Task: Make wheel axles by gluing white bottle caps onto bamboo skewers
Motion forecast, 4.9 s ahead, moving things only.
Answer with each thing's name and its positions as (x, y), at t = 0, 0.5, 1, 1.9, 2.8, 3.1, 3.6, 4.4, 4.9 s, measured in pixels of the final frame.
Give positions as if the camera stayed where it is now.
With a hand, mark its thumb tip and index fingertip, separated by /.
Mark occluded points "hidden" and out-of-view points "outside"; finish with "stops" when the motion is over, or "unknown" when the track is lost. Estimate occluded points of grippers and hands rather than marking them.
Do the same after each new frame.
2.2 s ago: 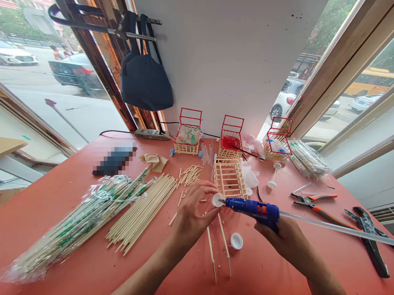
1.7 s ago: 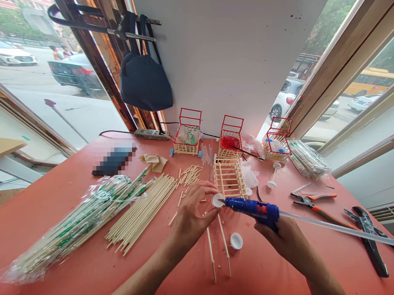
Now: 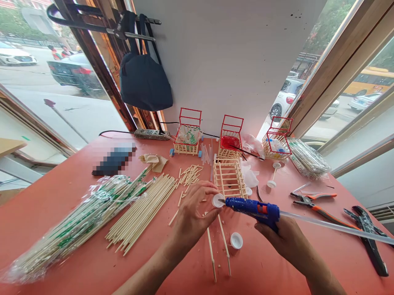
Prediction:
blue hot glue gun: (258, 210) (257, 211) (257, 209) (257, 210) (268, 201) (274, 196) (261, 211) (257, 209) (257, 209)
right hand: (255, 219)/(258, 227) (254, 221)/(255, 224) (254, 219)/(256, 225) (254, 219)/(258, 227) (266, 211)/(257, 222) (274, 201)/(260, 210) (259, 216)/(260, 228) stops

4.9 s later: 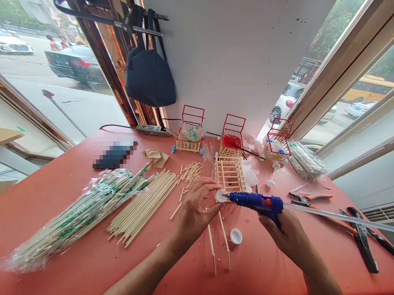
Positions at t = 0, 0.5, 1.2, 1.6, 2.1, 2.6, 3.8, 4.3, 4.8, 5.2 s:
blue hot glue gun: (262, 202) (263, 199) (265, 198) (273, 187) (358, 207) (332, 216) stops
white bottle cap: (222, 195) (222, 195) (217, 193) (216, 193) (215, 195) (213, 193) (193, 176) (192, 174) (228, 208) (227, 207)
short bamboo skewer: hidden hidden hidden hidden hidden (207, 219) (180, 232) (228, 213) (264, 195) (258, 197)
left hand: (223, 199)/(223, 189) (224, 200)/(223, 188) (223, 198)/(215, 189) (222, 198)/(214, 188) (220, 200)/(213, 189) (216, 197)/(210, 187) (199, 180)/(191, 170) (198, 180)/(191, 170) (231, 212)/(228, 202) (230, 212)/(228, 201)
right hand: (258, 212)/(261, 222) (261, 210)/(258, 222) (265, 208)/(257, 220) (277, 195)/(262, 203) (348, 202)/(337, 203) (329, 212)/(316, 213) (194, 222)/(194, 229) (227, 207)/(222, 210) (248, 197)/(244, 200) (243, 200)/(237, 203)

